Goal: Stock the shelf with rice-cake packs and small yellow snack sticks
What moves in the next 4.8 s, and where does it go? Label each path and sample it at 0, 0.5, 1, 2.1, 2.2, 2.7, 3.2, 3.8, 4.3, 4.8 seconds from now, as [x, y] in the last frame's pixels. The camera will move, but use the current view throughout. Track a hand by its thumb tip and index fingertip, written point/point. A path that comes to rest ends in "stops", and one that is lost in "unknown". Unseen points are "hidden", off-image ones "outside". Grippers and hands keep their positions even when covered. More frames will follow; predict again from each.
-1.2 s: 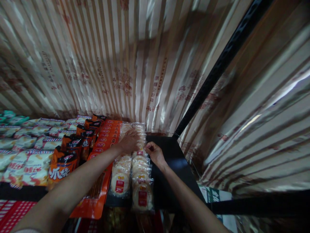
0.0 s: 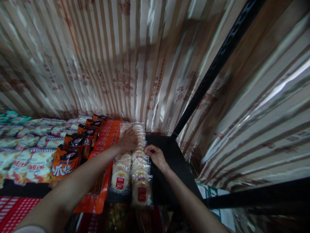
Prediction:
clear rice-cake pack with red label: [139, 156] [140, 155] [140, 157] [139, 159] [139, 159] [140, 158] [140, 159] [140, 162] stops
left hand: [137, 142]/[138, 142] [140, 154]/[140, 140] [138, 150]/[139, 142] [136, 146]/[138, 143] [136, 146]/[138, 143] [138, 159]/[140, 143] [138, 158]/[139, 145] [137, 155]/[139, 144] [136, 155]/[138, 145] [141, 152]/[139, 148]
right hand: [144, 150]/[146, 152] [145, 149]/[146, 152] [146, 149]/[147, 149] [145, 154]/[143, 154] [145, 154]/[143, 154] [145, 153]/[143, 153] [147, 161]/[148, 163] [147, 159]/[148, 161] [144, 162]/[146, 163] [145, 158]/[146, 160]

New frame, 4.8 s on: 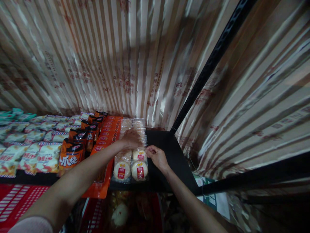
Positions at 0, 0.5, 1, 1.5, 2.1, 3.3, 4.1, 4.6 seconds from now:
clear rice-cake pack with red label: [140, 171] [140, 171] [140, 171] [139, 173] [140, 167] [139, 160] stops
left hand: [141, 145]/[139, 142] [139, 155]/[139, 138] [138, 156]/[139, 139] [138, 156]/[139, 139] [137, 155]/[139, 140] [142, 179]/[145, 166] [144, 177]/[144, 164] [143, 181]/[143, 167]
right hand: [145, 150]/[146, 152] [146, 151]/[146, 152] [147, 152]/[149, 149] [144, 171]/[146, 165] [145, 167]/[147, 165] [145, 163]/[145, 158] [144, 156]/[146, 149] [143, 157]/[146, 150]

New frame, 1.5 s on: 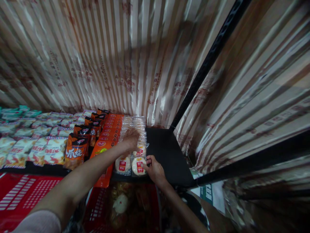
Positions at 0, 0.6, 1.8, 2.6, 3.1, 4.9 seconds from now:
clear rice-cake pack with red label: [143, 199] [143, 199] hidden hidden hidden [120, 211]
clear rice-cake pack with red label: [139, 166] [141, 161] [138, 155] stops
left hand: [138, 151]/[139, 135] [138, 150]/[139, 136] [142, 172]/[145, 159] [143, 170]/[144, 157] [143, 174]/[143, 160] [114, 210]/[116, 213]
right hand: [144, 164]/[146, 159] [145, 160]/[147, 159] [145, 157]/[145, 153] [144, 151]/[146, 144] [143, 152]/[146, 145] [128, 207]/[125, 207]

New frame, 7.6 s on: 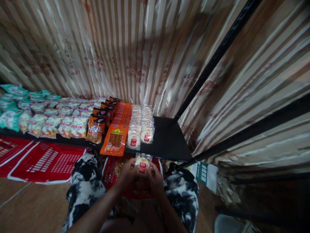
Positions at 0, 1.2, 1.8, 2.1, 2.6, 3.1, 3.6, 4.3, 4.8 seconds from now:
clear rice-cake pack with red label: [142, 166] [149, 145] [149, 142] stops
left hand: [139, 166]/[140, 163] [144, 156]/[145, 145] [147, 156]/[149, 145] [146, 155]/[148, 146] [145, 155]/[148, 148] [137, 149]/[135, 138] [140, 143]/[137, 133] [141, 138]/[139, 129] [142, 137]/[138, 129]
right hand: [148, 167]/[146, 163] [155, 146]/[154, 145] [153, 143]/[153, 142] [153, 143]/[153, 142] [153, 141]/[152, 140] [150, 143]/[158, 135] [149, 143]/[155, 136] [151, 133]/[156, 129] [154, 132]/[158, 129]

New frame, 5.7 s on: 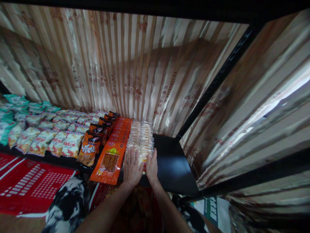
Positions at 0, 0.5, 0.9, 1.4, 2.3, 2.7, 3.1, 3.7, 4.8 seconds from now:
left hand: [141, 162]/[137, 150] [142, 163]/[137, 151] [142, 163]/[137, 150] [141, 163]/[138, 152] [120, 221]/[120, 217] [121, 226]/[124, 224] [122, 227]/[124, 229] [122, 228]/[125, 225] outside
right hand: [150, 154]/[155, 149] [150, 155]/[154, 150] [150, 157]/[154, 151] [152, 162]/[156, 155] [132, 220]/[130, 222] [131, 221]/[128, 222] [135, 221]/[130, 220] [134, 222]/[133, 222] outside

